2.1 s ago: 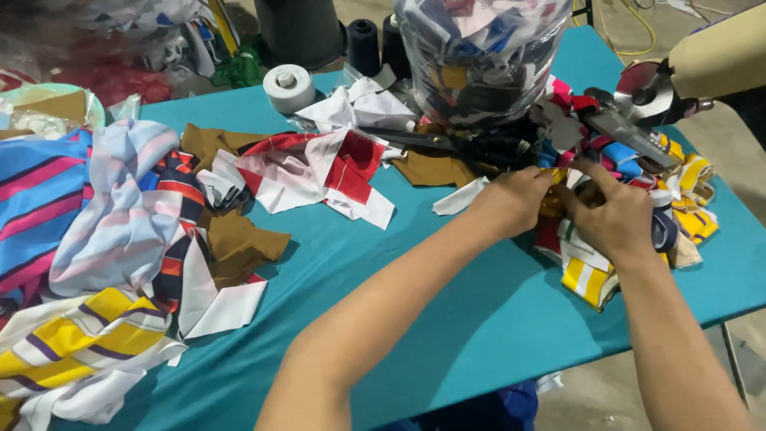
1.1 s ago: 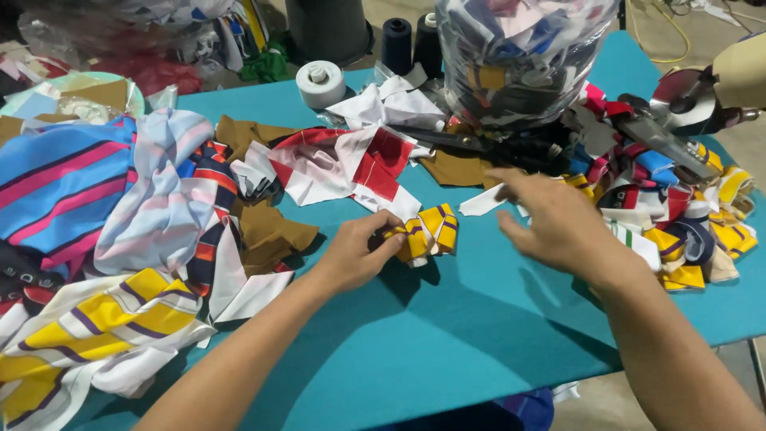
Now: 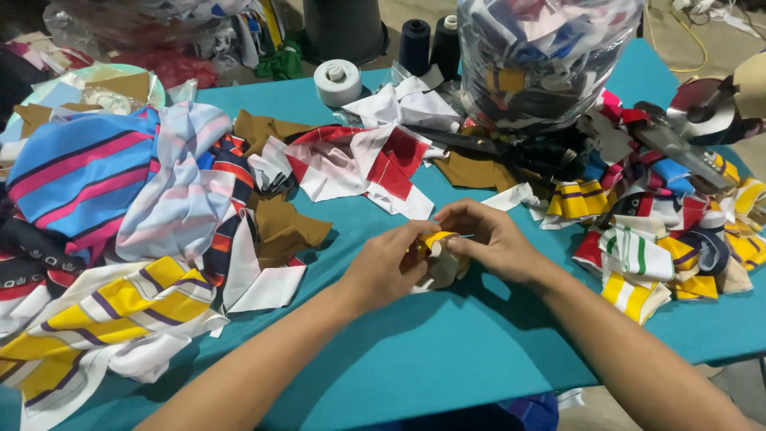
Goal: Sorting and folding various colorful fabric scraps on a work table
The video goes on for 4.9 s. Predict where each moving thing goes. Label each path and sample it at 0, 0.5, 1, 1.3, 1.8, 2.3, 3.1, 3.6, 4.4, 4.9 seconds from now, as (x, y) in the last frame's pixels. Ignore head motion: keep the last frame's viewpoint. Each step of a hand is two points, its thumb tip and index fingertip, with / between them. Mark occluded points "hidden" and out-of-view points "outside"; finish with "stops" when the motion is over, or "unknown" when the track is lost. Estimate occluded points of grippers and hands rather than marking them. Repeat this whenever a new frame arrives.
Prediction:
yellow fabric strip with purple stripe: (439, 256) (434, 259) (433, 257) (446, 246) (447, 213) (460, 223) (462, 239) (466, 240) (461, 220) (471, 232)
left hand: (424, 263)/(436, 225) (424, 254)/(425, 237) (425, 251)/(424, 236) (436, 269)/(431, 227) (405, 215)/(404, 222) (412, 256)/(420, 253) (472, 234)/(469, 217) (483, 234)/(481, 232) (474, 160)/(493, 139) (487, 194)/(486, 191)
right hand: (447, 240)/(435, 217) (444, 238)/(436, 213) (441, 240)/(436, 212) (455, 220)/(444, 215) (521, 184)/(508, 173) (537, 169)/(522, 153) (505, 180)/(488, 167) (506, 184)/(487, 168) (480, 198)/(472, 184) (502, 180)/(487, 169)

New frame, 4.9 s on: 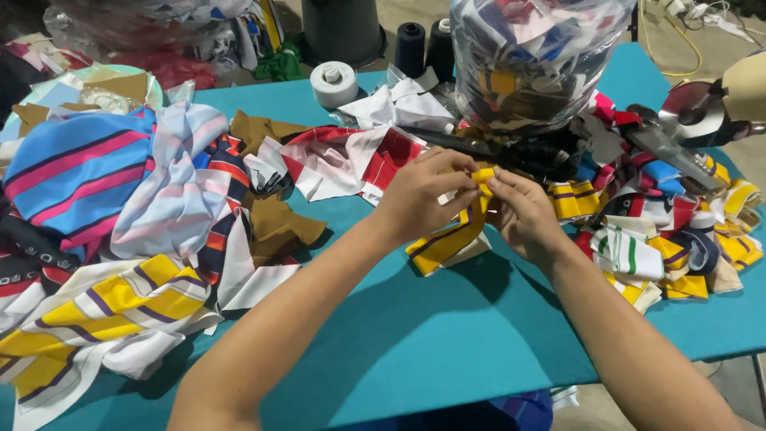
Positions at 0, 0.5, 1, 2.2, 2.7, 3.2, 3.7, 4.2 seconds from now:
yellow fabric strip with purple stripe: (461, 230) (467, 218) (416, 165) (439, 222) (446, 223) (382, 234) (371, 237) (348, 229)
left hand: (476, 192)/(474, 189) (487, 161)/(488, 159) (323, 84)/(324, 93) (458, 248)/(456, 202) (413, 220)/(412, 208) (311, 223)/(309, 219) (215, 163)/(220, 157) (51, 187)/(43, 181)
right hand: (491, 178)/(477, 168) (455, 215)/(454, 195) (477, 222)/(465, 215) (444, 215)/(458, 242) (484, 241)/(475, 238) (490, 243)/(483, 245) (563, 217)/(559, 212) (641, 233)/(631, 233)

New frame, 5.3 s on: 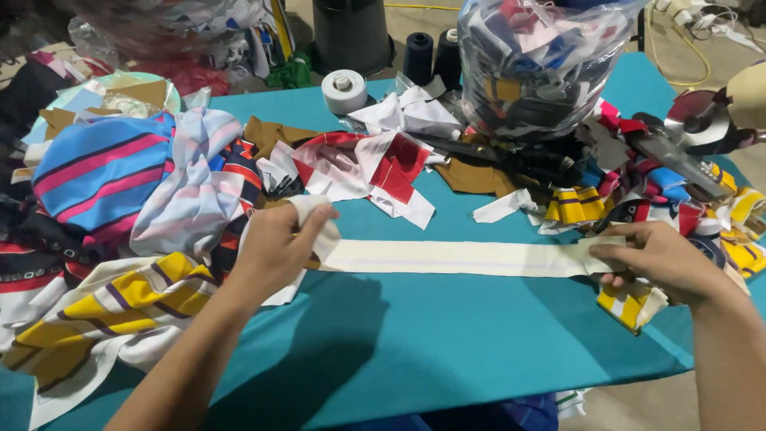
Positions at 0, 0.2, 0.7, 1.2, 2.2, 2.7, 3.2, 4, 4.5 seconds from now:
yellow fabric strip with purple stripe: (425, 256) (434, 255) (442, 255) (433, 255) (441, 255) (440, 253) (442, 255) (513, 249) (486, 259)
left hand: (329, 211)/(336, 215) (364, 226)/(335, 254) (384, 238)/(351, 263) (386, 238)/(348, 261) (535, 263)/(549, 239) (547, 258)/(541, 244) (568, 271)/(558, 247) (531, 250)/(519, 245) (389, 265)/(370, 274)
right hand: (590, 251)/(587, 245) (590, 251)/(585, 246) (574, 250)/(569, 239) (546, 254)/(543, 242) (557, 244)/(547, 244) (566, 242)/(554, 243) (554, 253)/(550, 248) (578, 240)/(570, 235) (588, 250)/(575, 241)

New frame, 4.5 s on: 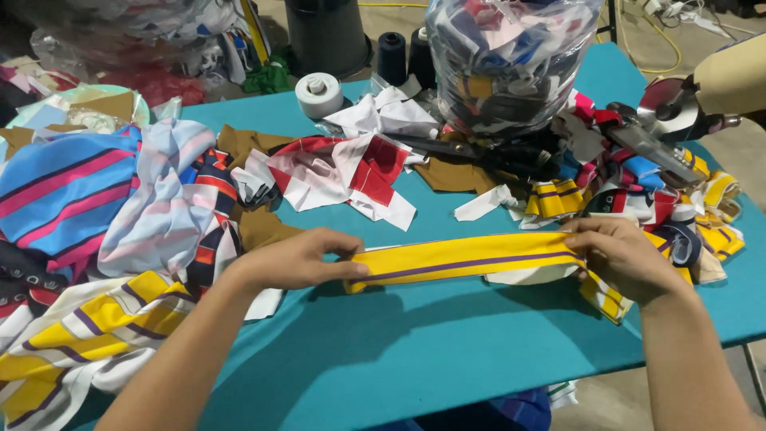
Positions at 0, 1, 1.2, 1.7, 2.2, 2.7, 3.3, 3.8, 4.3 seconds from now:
yellow fabric strip with purple stripe: (467, 259) (439, 264) (440, 264) (439, 265) (438, 265) (445, 268) (452, 251) (445, 248) (471, 247)
left hand: (367, 271)/(350, 281) (333, 269)/(328, 276) (331, 269)/(330, 272) (332, 269)/(331, 272) (331, 269)/(327, 275) (317, 279)/(321, 287) (339, 269)/(354, 236) (537, 291)/(545, 238) (363, 277)/(359, 255)
right hand: (568, 243)/(555, 235) (557, 242)/(545, 233) (558, 241)/(548, 230) (555, 242)/(545, 231) (554, 242)/(547, 231) (561, 237)/(551, 232) (557, 233)/(568, 221) (578, 226)/(574, 216) (577, 231)/(574, 225)

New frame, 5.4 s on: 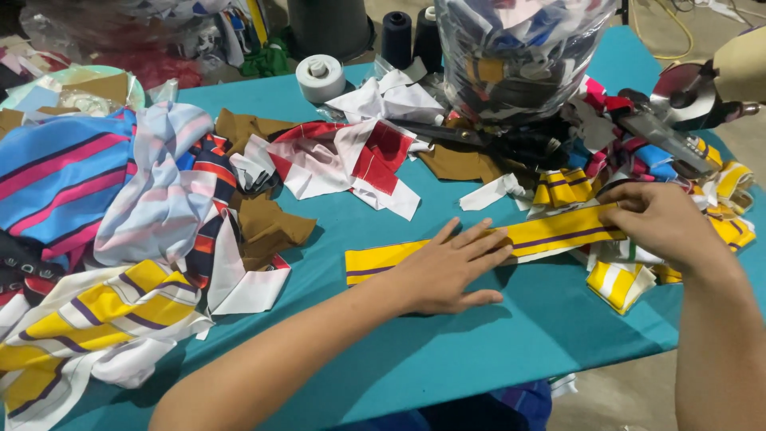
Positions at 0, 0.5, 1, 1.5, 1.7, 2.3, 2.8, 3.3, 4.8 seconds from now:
yellow fabric strip with purple stripe: (509, 241) (484, 247) (486, 245) (456, 249) (427, 254) (408, 256) (414, 262) (449, 253) (456, 255)
left hand: (501, 298)/(512, 248) (436, 277)/(446, 245) (432, 277)/(444, 248) (379, 281)/(388, 254) (368, 264)/(372, 233) (366, 268)/(368, 241) (364, 264)/(368, 254) (433, 260)/(438, 243) (422, 278)/(430, 271)
right hand: (606, 212)/(599, 204) (588, 210)/(578, 199) (603, 203)/(590, 195) (534, 197)/(520, 184) (445, 219)/(433, 202) (434, 230)/(434, 217) (460, 237)/(456, 235) (462, 236)/(467, 246) (481, 226)/(485, 231)

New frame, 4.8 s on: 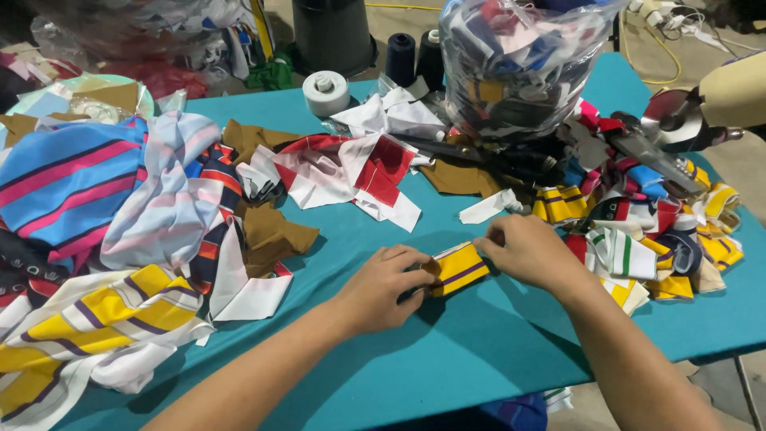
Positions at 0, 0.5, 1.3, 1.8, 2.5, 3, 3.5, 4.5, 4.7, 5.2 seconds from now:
yellow fabric strip with purple stripe: (456, 268) (456, 267) (429, 274) (438, 267) (444, 255) (498, 188) hidden hidden hidden hidden
yellow fabric strip with purple stripe: (561, 205) (561, 205) (561, 205) (561, 205) (561, 205) (561, 205) (561, 205) (570, 209) (568, 204) (462, 223)
left hand: (423, 291)/(431, 283) (432, 296)/(439, 290) (417, 258)/(418, 242) (439, 263)/(439, 228) (444, 252)/(445, 240) (461, 263)/(454, 233) (475, 323)/(486, 274) (543, 220)/(560, 189) (544, 216)/(550, 205) (446, 220)/(449, 218)
right hand: (480, 240)/(484, 245) (466, 245)/(469, 246) (428, 259)/(427, 258) (437, 259)/(443, 256) (448, 238)/(442, 232) (517, 192)/(515, 171) outside (589, 215)/(592, 202) (589, 215)/(595, 196) (583, 218)/(583, 202)

